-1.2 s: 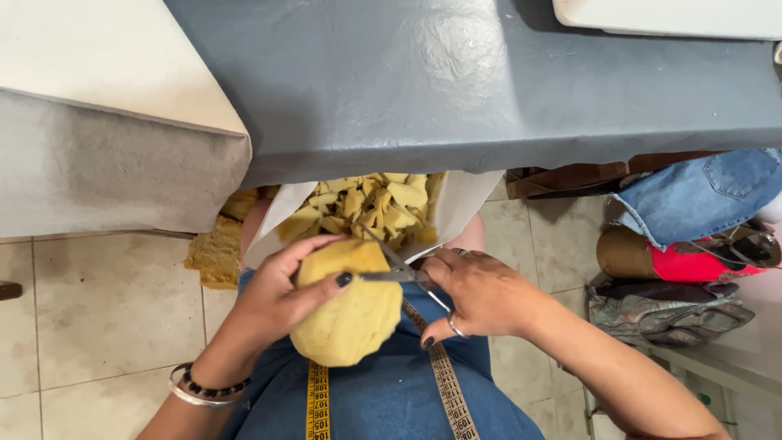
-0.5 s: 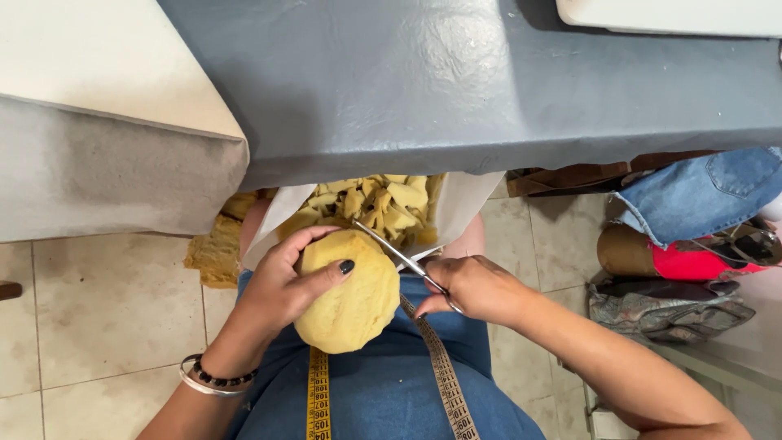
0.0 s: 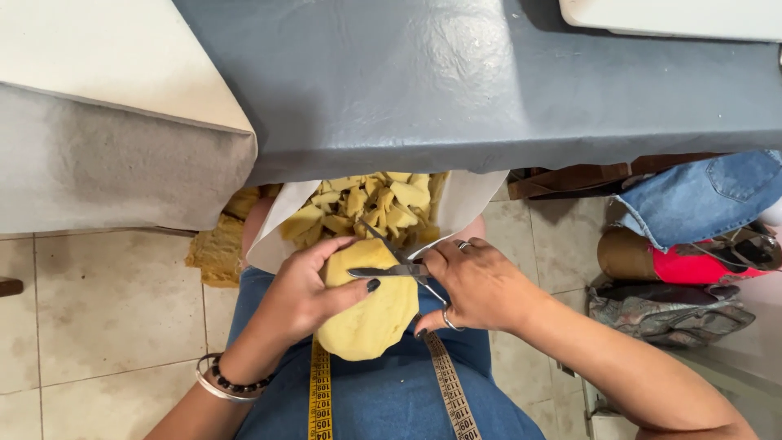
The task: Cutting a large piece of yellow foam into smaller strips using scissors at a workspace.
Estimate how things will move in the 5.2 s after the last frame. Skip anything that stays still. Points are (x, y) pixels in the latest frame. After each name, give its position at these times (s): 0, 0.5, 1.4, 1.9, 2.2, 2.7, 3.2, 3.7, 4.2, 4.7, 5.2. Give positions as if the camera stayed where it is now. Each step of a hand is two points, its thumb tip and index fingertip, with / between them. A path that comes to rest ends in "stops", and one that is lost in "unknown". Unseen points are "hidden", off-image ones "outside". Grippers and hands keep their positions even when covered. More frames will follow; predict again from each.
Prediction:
rounded yellow foam piece: (367, 301) (361, 287) (362, 287) (321, 299) (381, 293) (344, 291) (338, 280) (329, 281) (333, 279) (348, 299) (337, 283)
metal scissors: (409, 269) (412, 258) (408, 264) (423, 262) (469, 254) (416, 289) (396, 280) (418, 280) (392, 279) (400, 290) (415, 263)
left hand: (370, 289)/(367, 248) (365, 271)/(358, 238) (363, 268)/(344, 236) (312, 320)/(285, 239) (339, 346)/(327, 242) (348, 311)/(335, 266) (344, 291)/(337, 258) (323, 288)/(316, 247) (331, 290)/(321, 250) (344, 309)/(345, 270) (336, 292)/(327, 249)
right hand: (412, 337)/(429, 264) (420, 308)/(441, 287) (405, 313)/(428, 297) (419, 346)/(391, 281) (419, 308)/(411, 275) (407, 367)/(424, 296) (385, 326)/(412, 296) (424, 341)/(418, 310) (381, 332)/(407, 312) (403, 361)/(420, 310) (421, 326)/(424, 298)

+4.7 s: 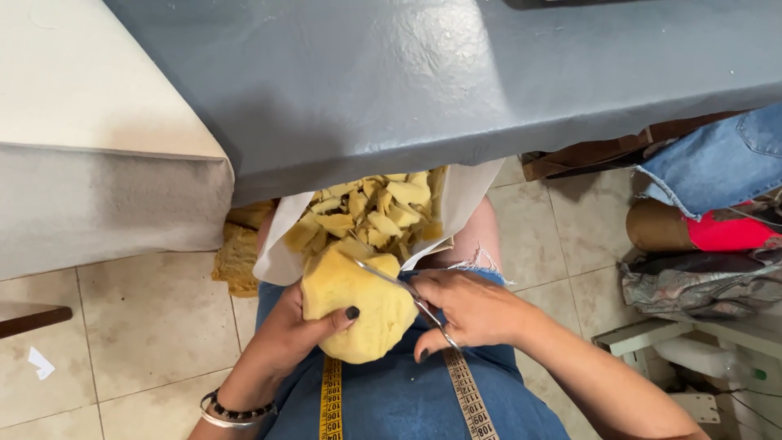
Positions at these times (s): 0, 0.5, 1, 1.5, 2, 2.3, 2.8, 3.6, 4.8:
rounded yellow foam piece: (357, 302) (344, 288) (353, 284) (346, 279) (348, 281) (341, 272) (328, 273) (327, 271) (334, 265)
metal scissors: (408, 288) (420, 260) (402, 276) (414, 259) (408, 284) (407, 265) (395, 275) (394, 283) (413, 268)
left hand: (352, 313)/(353, 273) (342, 297)/(333, 254) (354, 287)/(349, 252) (342, 288)/(339, 252) (348, 290)/(345, 254) (339, 280)/(327, 244) (336, 284)/(325, 252) (331, 277)/(323, 240) (332, 273)/(318, 229)
right hand: (416, 360)/(430, 306) (430, 323)/(434, 293) (397, 333)/(421, 288) (418, 312)/(440, 297) (409, 345)/(428, 313) (412, 318)/(434, 307) (387, 336)/(422, 294) (388, 340)/(411, 319) (413, 319)/(424, 317)

